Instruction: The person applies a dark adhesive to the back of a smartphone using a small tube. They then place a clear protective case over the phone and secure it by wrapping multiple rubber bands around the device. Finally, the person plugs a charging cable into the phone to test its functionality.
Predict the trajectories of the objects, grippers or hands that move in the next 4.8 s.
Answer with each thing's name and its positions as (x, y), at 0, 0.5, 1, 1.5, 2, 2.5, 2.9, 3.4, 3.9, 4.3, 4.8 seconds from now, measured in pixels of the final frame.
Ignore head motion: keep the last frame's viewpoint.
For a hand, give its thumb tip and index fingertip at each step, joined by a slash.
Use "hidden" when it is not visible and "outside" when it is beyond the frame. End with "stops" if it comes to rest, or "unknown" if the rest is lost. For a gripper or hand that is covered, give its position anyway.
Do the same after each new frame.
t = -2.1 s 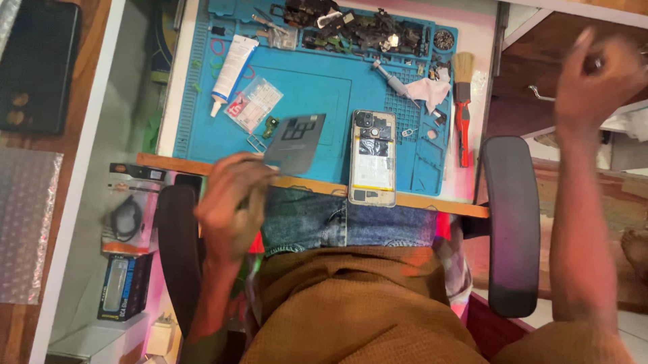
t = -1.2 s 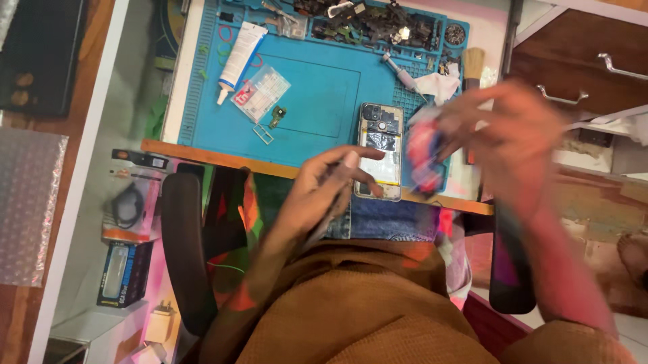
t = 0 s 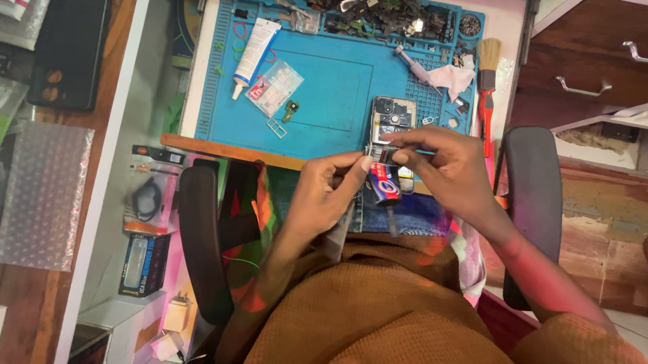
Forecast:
dark grey phone back cover: (339, 229) (341, 233) (335, 245) (307, 240) (272, 170) (293, 161) (292, 155) (291, 155) (311, 179) (346, 177) (316, 187)
small dark adhesive tube: (384, 180) (390, 177) (370, 169) (346, 150) (427, 75) (360, 146) (348, 160) (348, 158) (348, 156) (361, 171) (365, 187)
left hand: (369, 161)/(375, 171) (381, 167)/(378, 191) (362, 162)/(359, 177) (331, 176)/(330, 156) (331, 112)/(321, 95) (260, 45)/(337, 84) (208, 143)/(273, 66) (181, 148)/(272, 69) (219, 161)/(332, 87) (325, 192)/(291, 158) (235, 187)/(339, 93)
right hand: (395, 156)/(385, 138) (400, 154)/(395, 138) (385, 170)/(369, 151) (356, 155)/(344, 140) (436, 76)/(437, 61) (372, 143)/(354, 132) (358, 161)/(345, 144) (477, 27)/outside (338, 155)/(350, 125) (363, 160)/(355, 133) (367, 169)/(368, 140)

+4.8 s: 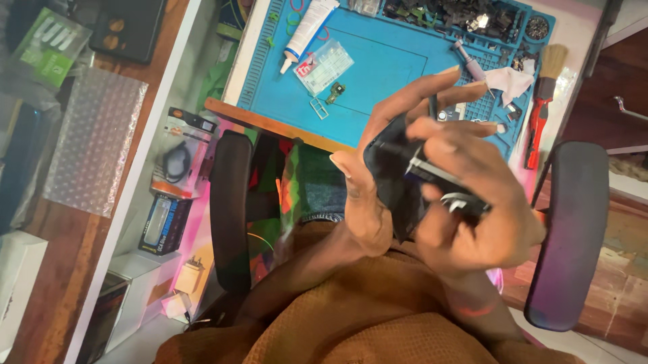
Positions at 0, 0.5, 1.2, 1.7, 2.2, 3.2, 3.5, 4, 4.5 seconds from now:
dark grey phone back cover: (399, 174) (408, 171) (409, 175) (412, 175) (414, 178) (418, 181) (415, 179) (415, 157) (428, 159)
small dark adhesive tube: (443, 182) (465, 166) (453, 192) (467, 177) (472, 175) (480, 161) (484, 154) (531, 127) (561, 136)
left hand: (326, 161)/(435, 82) (332, 180)/(436, 70) (335, 181)/(441, 78) (339, 180)/(441, 76) (349, 184)/(445, 79) (350, 188)/(432, 77) (345, 191)/(414, 68) (328, 219)/(309, 84) (406, 119)/(477, 89)
right hand: (447, 164)/(459, 134) (458, 161)/(470, 134) (453, 173)/(467, 141) (457, 171)/(471, 139) (460, 161)/(483, 134) (485, 145)/(500, 121) (480, 151)/(509, 122) (549, 153)/(536, 121) (533, 138)/(553, 107)

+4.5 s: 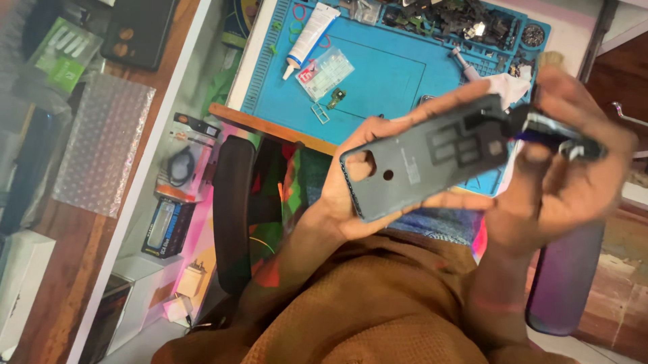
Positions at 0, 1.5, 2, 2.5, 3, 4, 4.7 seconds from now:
dark grey phone back cover: (423, 158) (414, 146) (414, 146) (414, 150) (412, 152) (413, 157) (414, 161)
small dark adhesive tube: (552, 134) (410, 196) (416, 190) (433, 186) (426, 194) (436, 175) (455, 154)
left hand: (400, 119)/(470, 90) (394, 113)/(450, 76) (392, 117)/(451, 73) (396, 112)/(456, 78) (389, 102)/(455, 69) (375, 101)/(447, 82) (379, 110)/(447, 76)
right hand: (525, 137)/(543, 106) (416, 192)/(417, 155) (432, 182)/(424, 151) (448, 177)/(438, 142) (431, 191)/(434, 155) (455, 174)/(449, 131) (462, 161)/(460, 119)

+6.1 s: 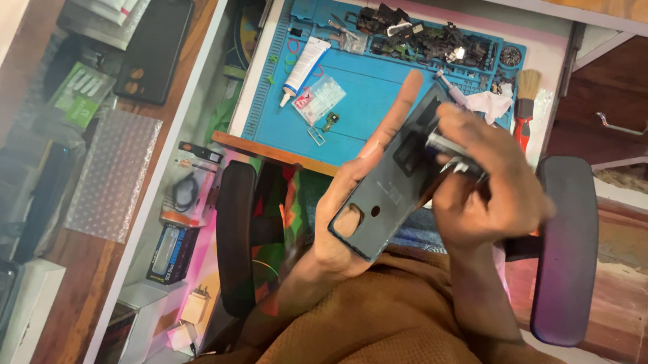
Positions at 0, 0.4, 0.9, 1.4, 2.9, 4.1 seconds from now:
dark grey phone back cover: (393, 174) (397, 179) (395, 181) (397, 186) (378, 193) (376, 189)
small dark adhesive tube: (453, 154) (468, 148) (476, 137) (479, 128) (403, 181) (419, 173)
left hand: (369, 149)/(409, 92) (376, 157)/(421, 102) (378, 155)/(423, 101) (380, 162)/(423, 104) (317, 154)/(404, 123) (316, 172)/(392, 118)
right hand: (467, 148)/(462, 115) (485, 137)/(480, 109) (495, 129)/(488, 96) (494, 132)/(487, 98) (418, 184)/(405, 144) (431, 171)/(418, 132)

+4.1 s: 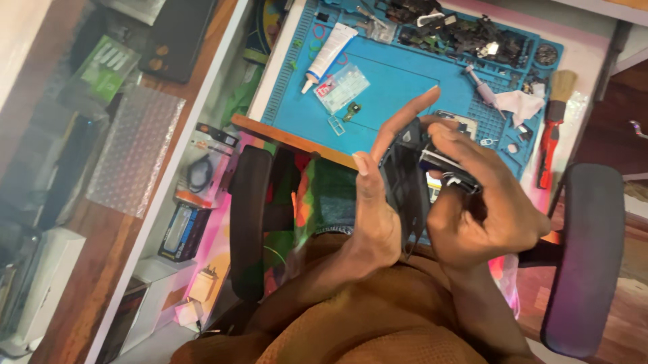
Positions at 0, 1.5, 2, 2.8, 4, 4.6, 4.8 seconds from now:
dark grey phone back cover: (404, 184) (365, 163) (437, 181) (416, 147) stops
small dark adhesive tube: (449, 170) (483, 148) (563, 105) (396, 201) (414, 192) (419, 187) (423, 182)
left hand: (347, 162)/(424, 112) (268, 160)/(322, 78) (354, 115)/(447, 128) (384, 133)/(443, 82) (387, 132)/(446, 85) (385, 124)/(438, 94) (384, 121)/(440, 93)
right hand: (461, 169)/(453, 128) (497, 154)/(487, 130) (596, 119)/(555, 102) (410, 199)/(396, 168) (411, 202)/(412, 162) (416, 192)/(423, 154) (417, 192)/(424, 149)

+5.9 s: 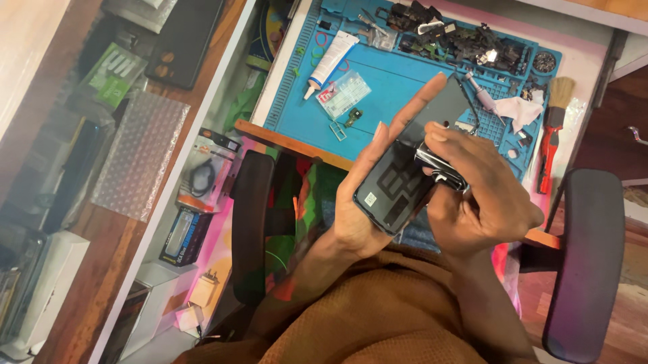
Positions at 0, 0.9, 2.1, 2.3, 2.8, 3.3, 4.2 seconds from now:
dark grey phone back cover: (413, 154) (412, 159) (407, 167) (409, 167) (406, 168) (415, 171) (348, 156)
small dark adhesive tube: (439, 167) (447, 160) (457, 150) (464, 146) (473, 129) (499, 117) (462, 161)
left hand: (375, 120)/(430, 94) (378, 131)/(425, 96) (376, 147)/(422, 96) (375, 145)/(419, 106) (375, 147)/(422, 97) (385, 148)/(435, 98) (397, 215)/(380, 142)
right hand: (443, 181)/(439, 137) (464, 166)/(455, 120) (476, 157)/(468, 112) (472, 160)/(467, 114) (489, 137)/(483, 94) (509, 115)/(509, 76) (486, 170)/(468, 143)

